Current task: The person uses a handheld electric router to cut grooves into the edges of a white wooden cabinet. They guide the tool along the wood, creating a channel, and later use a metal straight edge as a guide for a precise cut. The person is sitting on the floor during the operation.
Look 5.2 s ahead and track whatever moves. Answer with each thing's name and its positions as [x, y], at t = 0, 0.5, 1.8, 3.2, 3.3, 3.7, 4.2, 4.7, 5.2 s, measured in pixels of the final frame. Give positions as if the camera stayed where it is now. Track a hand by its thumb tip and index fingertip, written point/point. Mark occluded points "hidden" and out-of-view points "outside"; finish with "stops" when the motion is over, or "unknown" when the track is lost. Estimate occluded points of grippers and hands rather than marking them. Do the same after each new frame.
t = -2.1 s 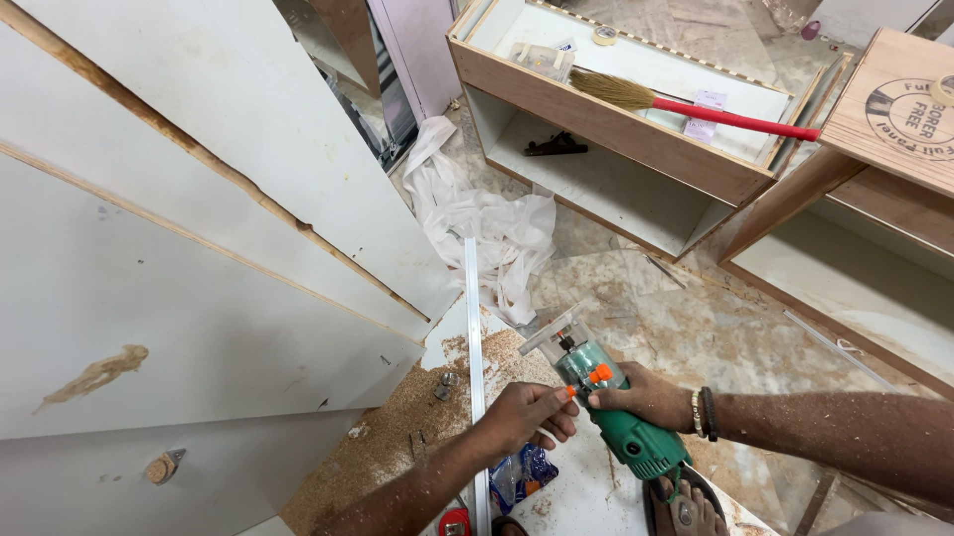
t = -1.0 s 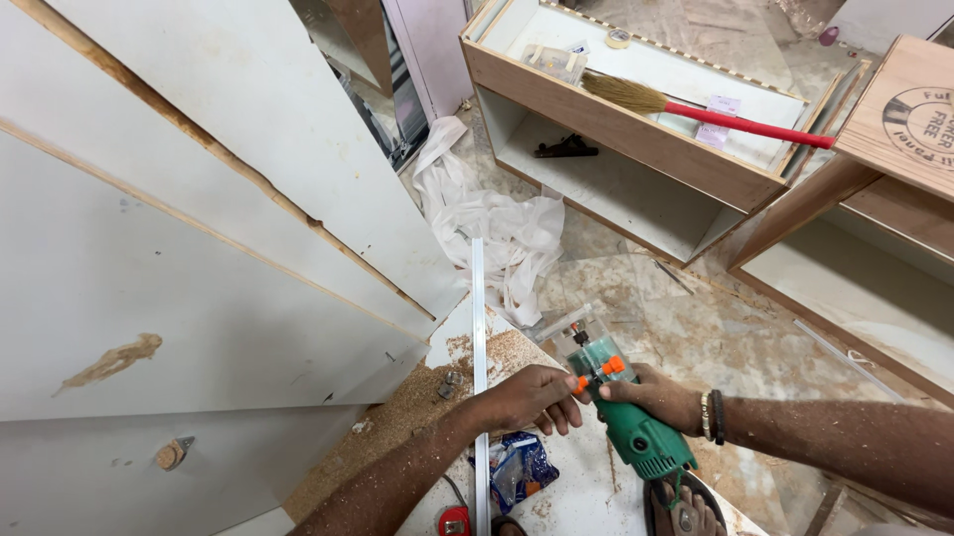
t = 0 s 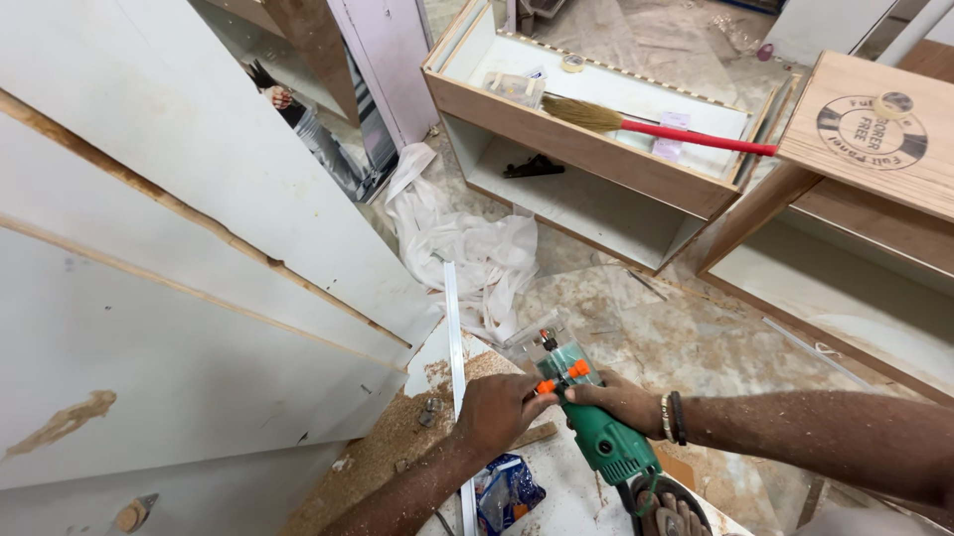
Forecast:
green handheld electric router: [587, 405] [582, 408] [582, 397] [586, 389] [570, 387] [499, 351] [522, 348] [560, 241] [426, 52]
left hand: [555, 402]/[534, 400] [544, 395]/[539, 405] [546, 389]/[538, 401] [569, 376]/[561, 364] [571, 377]/[578, 364] [503, 328]/[505, 304] [528, 331]/[519, 316] [553, 208]/[546, 202] [498, 142]/[487, 124]
right hand: [570, 393]/[564, 399] [562, 400]/[565, 404] [561, 387]/[569, 403] [578, 363]/[566, 379] [570, 359]/[552, 377] [583, 426]/[524, 334] [591, 419]/[564, 333] [591, 386]/[584, 341] [406, 185]/[414, 118]

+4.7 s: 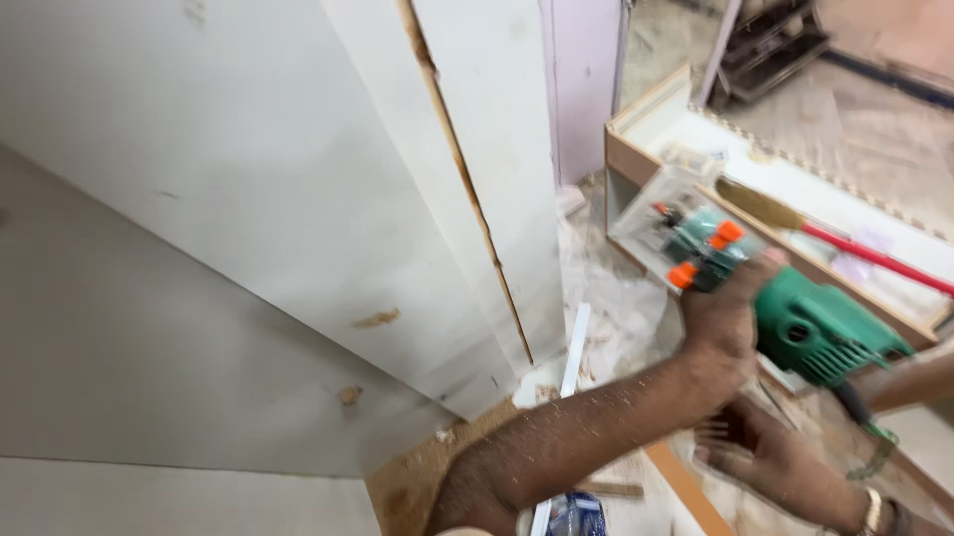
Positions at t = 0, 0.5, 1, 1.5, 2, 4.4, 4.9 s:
green handheld electric router: [768, 295] [744, 88] outside outside outside hidden outside
left hand: [777, 261]/[763, 255] [792, 177]/[766, 163] outside unknown
right hand: [721, 458]/[723, 411] [644, 196]/[675, 143] outside outside outside unknown

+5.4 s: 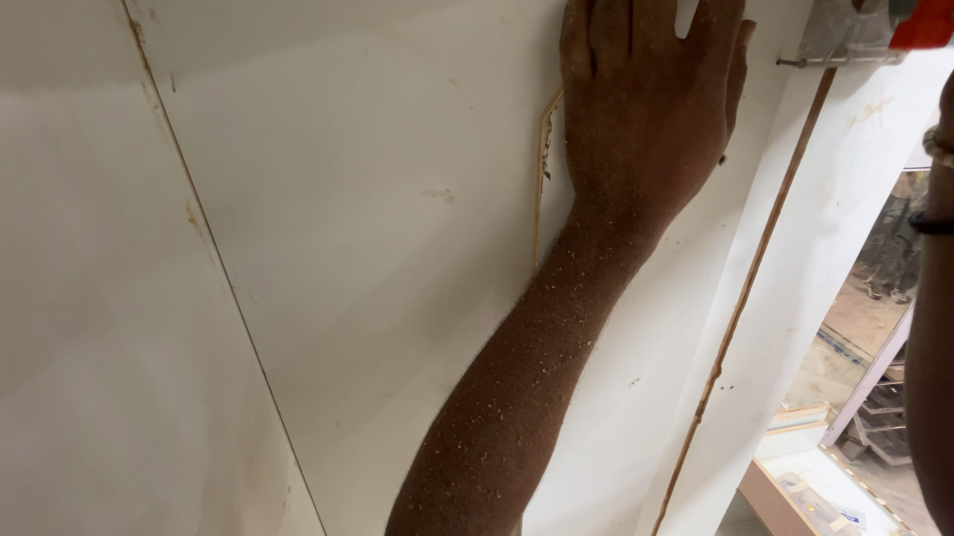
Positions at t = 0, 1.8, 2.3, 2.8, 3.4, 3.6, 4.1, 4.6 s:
green handheld electric router: [872, 27] outside outside outside outside outside outside outside
right hand: outside outside outside outside outside outside outside/[953, 94] outside/[923, 88]

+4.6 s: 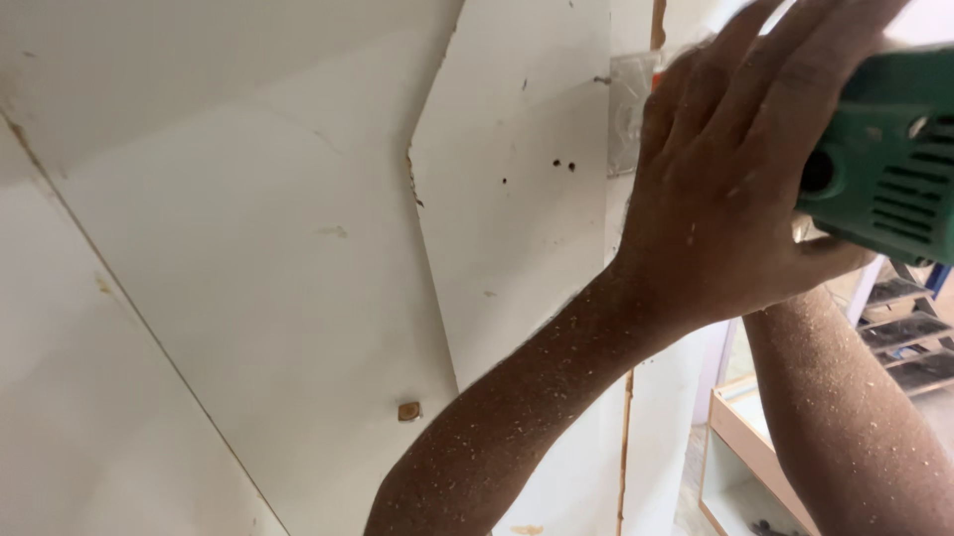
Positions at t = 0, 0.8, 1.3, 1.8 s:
green handheld electric router: [835, 141] [814, 176] [793, 205] [776, 219]
left hand: [911, 208]/[884, 28] [895, 255]/[856, 105] [863, 270]/[818, 134] [824, 277]/[800, 157]
right hand: [833, 133]/[752, 73] [786, 147]/[732, 118] [774, 156]/[714, 137] [747, 172]/[696, 138]

